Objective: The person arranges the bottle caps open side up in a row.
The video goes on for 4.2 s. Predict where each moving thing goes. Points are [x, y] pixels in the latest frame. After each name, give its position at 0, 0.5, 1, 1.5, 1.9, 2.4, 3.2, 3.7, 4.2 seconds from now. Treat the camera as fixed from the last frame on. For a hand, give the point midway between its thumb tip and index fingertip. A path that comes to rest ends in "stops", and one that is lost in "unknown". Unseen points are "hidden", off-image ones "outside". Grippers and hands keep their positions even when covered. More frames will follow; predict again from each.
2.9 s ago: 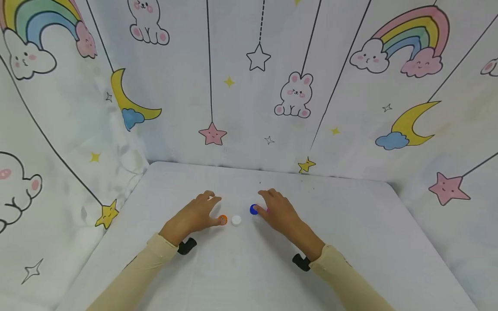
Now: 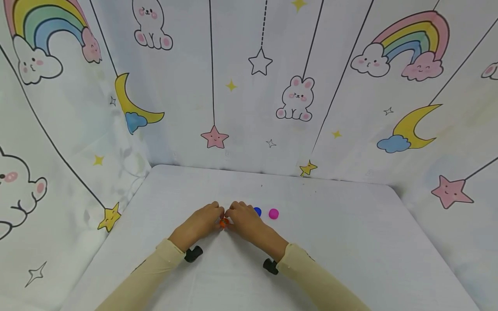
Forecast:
orange bottle cap: [224, 224] [223, 224] [222, 223] [224, 218] [227, 215] [228, 213] [225, 207] [224, 209] [225, 215]
left hand: [223, 225] [223, 225] [222, 225] [223, 220] [226, 217] [227, 216] [222, 211] [221, 213] [222, 217]
right hand: [227, 224] [227, 224] [227, 225] [228, 220] [230, 219] [230, 216] [228, 212] [226, 213] [227, 217]

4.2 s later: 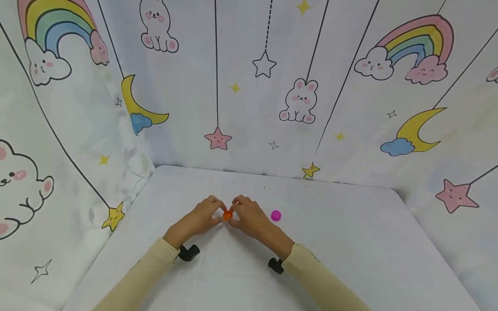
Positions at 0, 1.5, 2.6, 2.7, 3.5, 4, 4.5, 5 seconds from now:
left hand: [225, 218] [224, 225] [223, 225] [223, 225] [234, 224] [239, 228] stops
right hand: [230, 218] [228, 224] [228, 225] [227, 225] [240, 225] [245, 227] stops

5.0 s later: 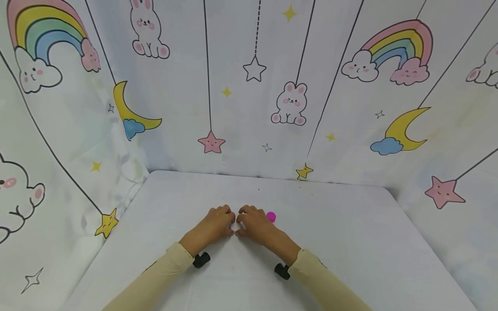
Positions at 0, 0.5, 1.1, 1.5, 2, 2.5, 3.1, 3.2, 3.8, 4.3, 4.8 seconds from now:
white bottle cap: [235, 226] [235, 222] [237, 219] [237, 215] [239, 212] [239, 213] [237, 222] [237, 223] [236, 225] stops
left hand: [234, 229] [235, 224] [236, 222] [236, 220] [235, 217] [235, 216] [235, 224] [235, 225] [235, 228] stops
right hand: [238, 230] [238, 224] [241, 222] [240, 217] [240, 217] [241, 218] [240, 225] [240, 226] [239, 229] stops

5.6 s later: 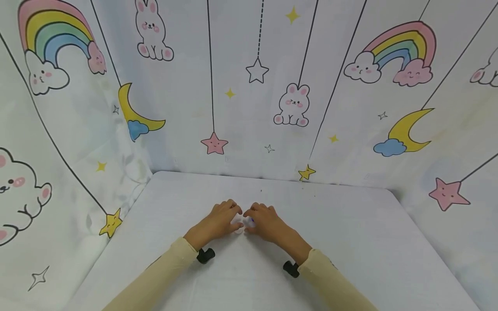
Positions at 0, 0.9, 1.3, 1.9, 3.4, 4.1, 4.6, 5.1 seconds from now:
blue bottle cap: [253, 219] [253, 219] [256, 217] [256, 217] [258, 214] [258, 211] [258, 212] [259, 219]
left hand: [243, 222] [255, 218] [254, 220] [255, 219] [257, 218] [255, 215] [255, 216] [256, 222]
right hand: [247, 225] [260, 219] [259, 219] [259, 219] [261, 218] [261, 216] [261, 218] [262, 224]

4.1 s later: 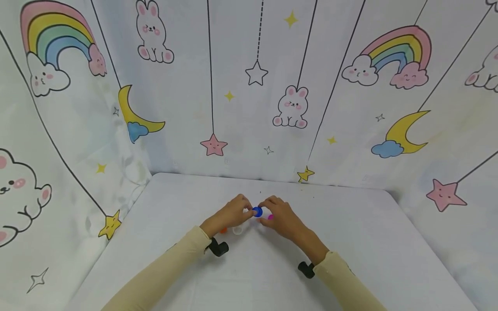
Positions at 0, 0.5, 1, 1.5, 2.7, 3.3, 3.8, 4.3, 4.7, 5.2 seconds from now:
blue bottle cap: [258, 212] [257, 213] [258, 220] [258, 227] stops
left hand: [255, 216] [254, 217] [255, 223] [255, 229] [255, 231] [262, 224] [269, 219] stops
right hand: [260, 217] [260, 219] [261, 225] [260, 231] [259, 232] [270, 221] [276, 220] stops

